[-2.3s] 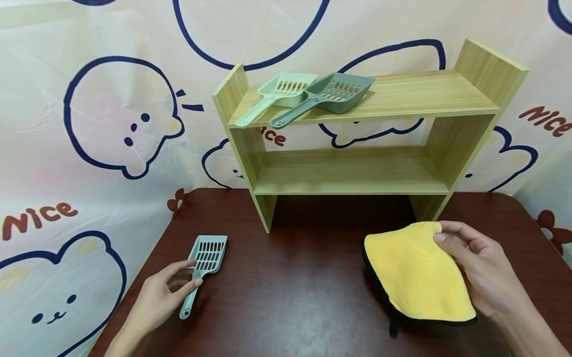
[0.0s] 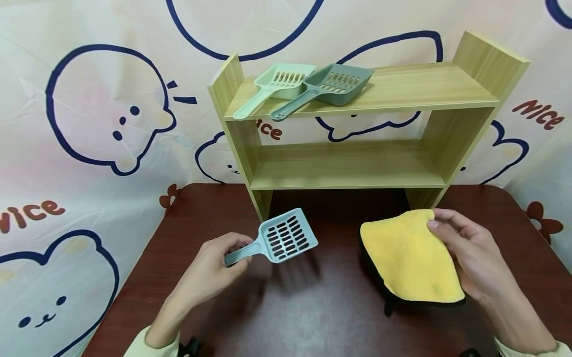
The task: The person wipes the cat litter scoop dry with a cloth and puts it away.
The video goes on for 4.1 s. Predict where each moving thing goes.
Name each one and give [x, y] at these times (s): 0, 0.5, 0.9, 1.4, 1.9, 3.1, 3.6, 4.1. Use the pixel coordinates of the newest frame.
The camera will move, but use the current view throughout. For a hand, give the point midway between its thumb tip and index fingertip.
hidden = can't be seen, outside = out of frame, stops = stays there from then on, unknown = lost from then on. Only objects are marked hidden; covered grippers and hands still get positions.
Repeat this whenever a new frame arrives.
light blue litter scoop: [281, 239] [307, 228] [319, 217] [319, 212] [334, 226] [352, 237] [353, 238] [348, 233]
yellow cloth with black trim: [411, 258] [403, 250] [406, 242] [416, 246] [404, 252] [385, 270] [384, 272] [397, 256]
left hand: [246, 254] [275, 239] [288, 226] [290, 221] [306, 233] [332, 250] [332, 249] [323, 243]
right hand: [422, 220] [413, 214] [414, 198] [424, 198] [412, 203] [371, 225] [373, 227] [398, 215]

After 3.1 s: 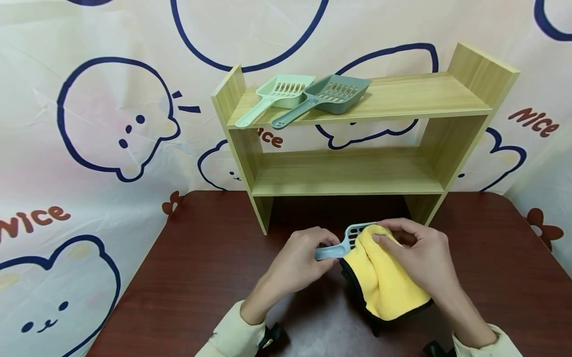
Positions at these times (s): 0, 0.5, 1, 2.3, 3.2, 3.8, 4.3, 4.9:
light blue litter scoop: [351, 241] [352, 241] [347, 237] [351, 247] [348, 238] [333, 229] [327, 223] [332, 226]
yellow cloth with black trim: [385, 275] [384, 276] [397, 261] [386, 278] [389, 269] [410, 252] [417, 247] [402, 252]
left hand: [332, 255] [332, 254] [323, 247] [329, 257] [324, 251] [304, 237] [295, 233] [301, 235]
right hand: [370, 230] [372, 232] [397, 220] [370, 235] [385, 228] [414, 216] [423, 211] [403, 215]

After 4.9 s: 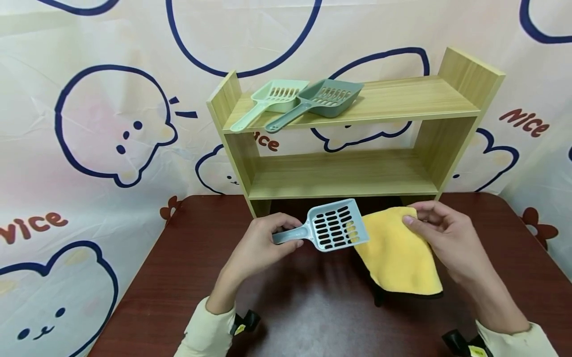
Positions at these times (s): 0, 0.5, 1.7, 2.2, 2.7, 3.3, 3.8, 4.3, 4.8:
light blue litter scoop: [328, 227] [339, 231] [343, 230] [340, 232] [341, 234] [345, 236] [340, 237] [337, 235] [344, 228]
yellow cloth with black trim: [398, 252] [380, 261] [381, 262] [387, 254] [374, 266] [369, 272] [382, 265] [391, 254] [370, 259]
left hand: [297, 237] [307, 240] [311, 239] [307, 239] [309, 242] [314, 243] [308, 243] [306, 242] [316, 239]
right hand: [398, 215] [378, 222] [380, 222] [392, 221] [375, 228] [368, 229] [379, 225] [393, 219] [379, 222]

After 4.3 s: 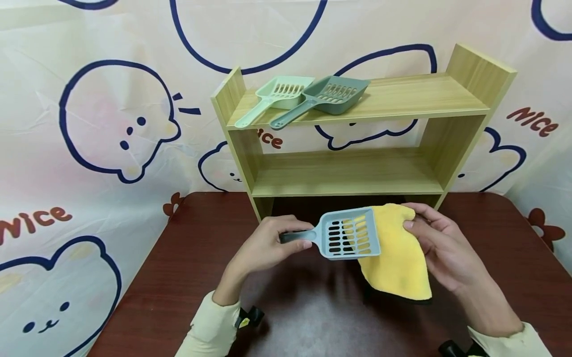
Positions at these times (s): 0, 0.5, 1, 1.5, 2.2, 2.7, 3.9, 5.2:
light blue litter scoop: [341, 234] [348, 226] [349, 225] [341, 237] [345, 255] [355, 267] [354, 263] [331, 219]
yellow cloth with black trim: [395, 253] [374, 258] [358, 265] [389, 254] [397, 252] [385, 255] [383, 255] [390, 264]
left hand: [309, 240] [319, 237] [320, 238] [311, 242] [312, 254] [322, 262] [321, 258] [301, 229]
right hand: [397, 218] [384, 221] [371, 228] [392, 219] [396, 218] [383, 227] [381, 227] [392, 224]

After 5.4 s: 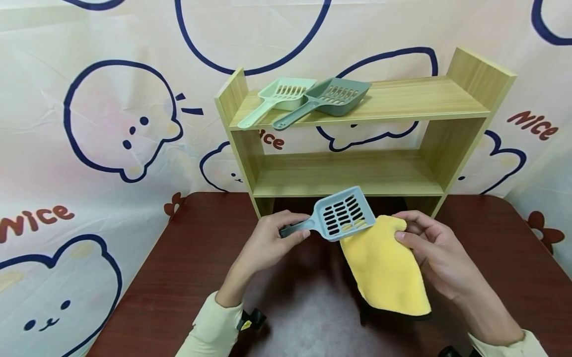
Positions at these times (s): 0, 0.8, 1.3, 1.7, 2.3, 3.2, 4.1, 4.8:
light blue litter scoop: [336, 216] [340, 209] [337, 211] [343, 210] [339, 211] [302, 214] [302, 225] [320, 215]
yellow cloth with black trim: [385, 266] [369, 269] [372, 263] [363, 272] [364, 274] [384, 282] [410, 287] [412, 291]
left hand: [306, 228] [309, 224] [305, 225] [311, 225] [308, 228] [273, 233] [273, 244] [287, 236]
right hand: [388, 227] [377, 230] [382, 228] [368, 235] [370, 236] [392, 247] [422, 255] [459, 240]

